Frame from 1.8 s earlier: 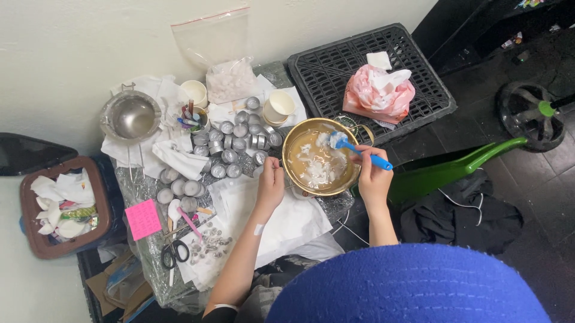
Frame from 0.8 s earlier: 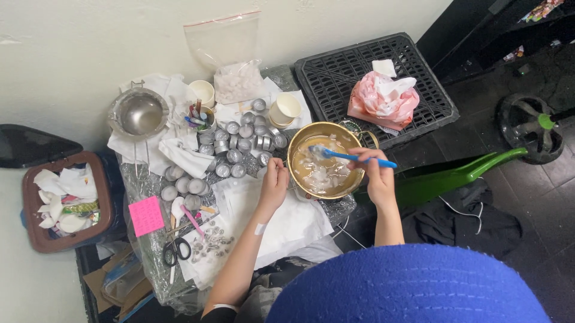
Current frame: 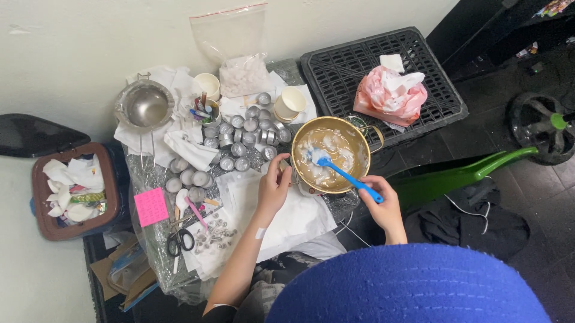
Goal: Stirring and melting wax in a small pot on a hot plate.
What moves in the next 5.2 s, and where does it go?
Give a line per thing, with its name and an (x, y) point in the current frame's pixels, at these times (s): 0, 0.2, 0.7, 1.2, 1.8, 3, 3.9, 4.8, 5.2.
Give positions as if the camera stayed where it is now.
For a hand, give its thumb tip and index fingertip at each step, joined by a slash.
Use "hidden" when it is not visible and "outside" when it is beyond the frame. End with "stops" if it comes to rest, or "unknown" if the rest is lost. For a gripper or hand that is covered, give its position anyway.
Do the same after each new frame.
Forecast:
blue silicone spatula: (349, 179) (326, 183) stops
thin metal stick with pink tip: (187, 217) (187, 217) (187, 217) hidden hidden hidden (375, 165) (371, 167) (365, 173)
left hand: (290, 169)/(288, 156) (291, 173)/(288, 157) (288, 176)/(281, 156) (210, 216)/(206, 211) (185, 226)/(178, 226) (250, 189)/(241, 174) (289, 151)/(296, 149) (290, 160)/(298, 161) (288, 160)/(295, 161)
right hand: (363, 188)/(364, 180) (341, 211)/(349, 189) (321, 229)/(331, 195) (354, 205)/(348, 194) (189, 216)/(184, 212) (343, 197)/(340, 186) (386, 168)/(384, 166) (382, 172)/(380, 169) (374, 176)/(372, 174)

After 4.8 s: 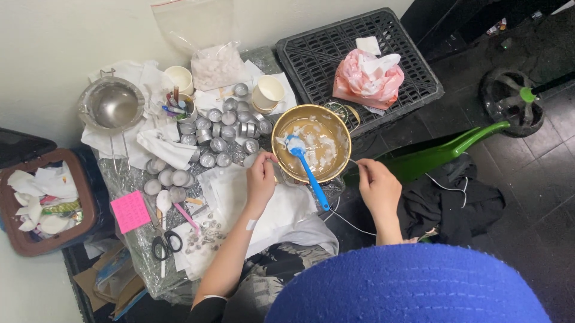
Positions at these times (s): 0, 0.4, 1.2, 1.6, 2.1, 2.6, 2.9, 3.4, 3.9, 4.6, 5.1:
blue silicone spatula: (312, 178) (312, 178) (312, 178) (312, 178) (312, 178) (312, 178) (312, 178) (312, 178) (307, 169) (332, 160) (344, 138)
thin metal stick with pink tip: (350, 161) (346, 167) (344, 152) (335, 150) (334, 153) (332, 147) (331, 150) (309, 165) (283, 183) (249, 194) (228, 201)
left hand: (267, 161)/(276, 161) (266, 161)/(274, 162) (270, 162)/(273, 160) (270, 161)/(273, 160) (270, 162)/(274, 161) (269, 163)/(273, 161) (269, 163)/(273, 162) (265, 169)/(265, 165) (272, 176)/(279, 175) (265, 172)/(252, 159) (272, 166)/(274, 163)
right hand: (361, 166)/(359, 163) (354, 170)/(352, 168) (357, 155)/(356, 152) (341, 151)/(349, 156) (340, 152)/(353, 159) (343, 148)/(340, 144) (339, 150)/(343, 146) (338, 151)/(342, 139) (321, 191)/(316, 177) (342, 171)/(339, 165) (349, 148)/(349, 145)

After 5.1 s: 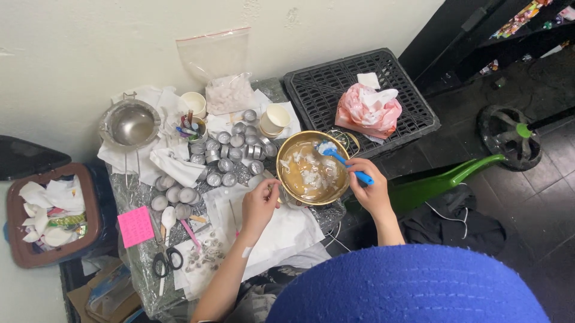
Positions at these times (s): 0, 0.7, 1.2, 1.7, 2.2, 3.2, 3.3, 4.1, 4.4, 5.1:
blue silicone spatula: (347, 164) (348, 170) (344, 168) (348, 172) (356, 175) (348, 177) (347, 182) (352, 186) (357, 173) (349, 169)
left hand: (277, 187)/(280, 184) (278, 187)/(283, 186) (278, 189)/(282, 187) (283, 192)/(286, 196) (284, 193)/(288, 198) (283, 194)/(288, 200) stops
right hand: (351, 173)/(350, 169) (352, 181)/(353, 177) (347, 178)/(348, 174) (352, 182)/(352, 178) (362, 180)/(362, 178) (346, 184)/(347, 181) (345, 188)/(347, 185) (353, 190)/(355, 188) (356, 181)/(358, 177) (344, 170)/(348, 166)

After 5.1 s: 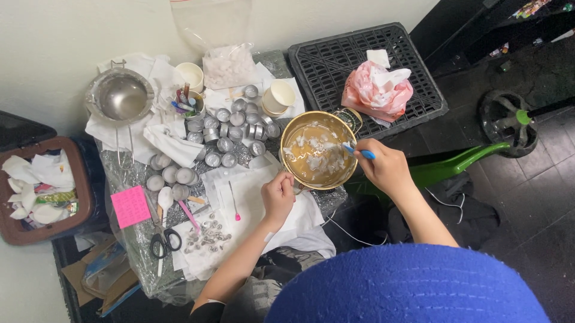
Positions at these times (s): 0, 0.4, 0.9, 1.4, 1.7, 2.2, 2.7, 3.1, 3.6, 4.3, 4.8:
blue silicone spatula: (358, 152) (359, 143) (357, 145) (350, 150) (355, 158) (356, 170) (346, 172) (364, 169) (356, 182) (339, 168) (352, 172)
left hand: (285, 177)/(292, 184) (286, 178)/(293, 184) (285, 178)/(292, 184) (286, 179)/(292, 184) (287, 179)/(292, 187) (287, 180)/(294, 185) (286, 181)/(293, 187) (289, 180)/(293, 180) (290, 180)/(296, 182) (291, 182)/(294, 182) (297, 182)/(296, 180)
right hand: (355, 153)/(359, 149) (357, 130)/(361, 132) (359, 121)/(362, 124) (356, 125)/(356, 140) (373, 139)/(369, 148) (358, 152)/(358, 163) (353, 157)/(349, 166) (374, 166)/(380, 167) (365, 168)/(362, 176) (348, 163)/(351, 166) (351, 183)/(356, 178)

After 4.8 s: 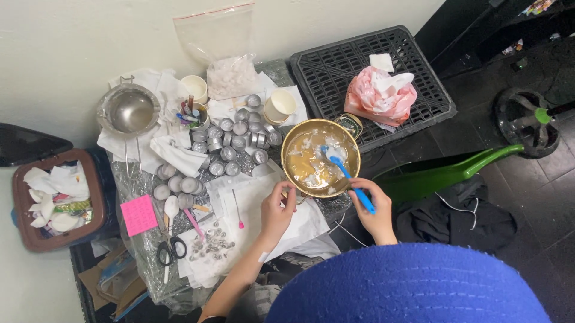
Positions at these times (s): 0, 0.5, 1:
blue silicone spatula: (350, 180) (363, 179) (363, 186)
left hand: (294, 191)/(294, 188) (291, 190)/(280, 179) (284, 184)/(288, 182)
right hand: (350, 192)/(354, 186) (374, 176)/(370, 179) (378, 179)/(369, 186)

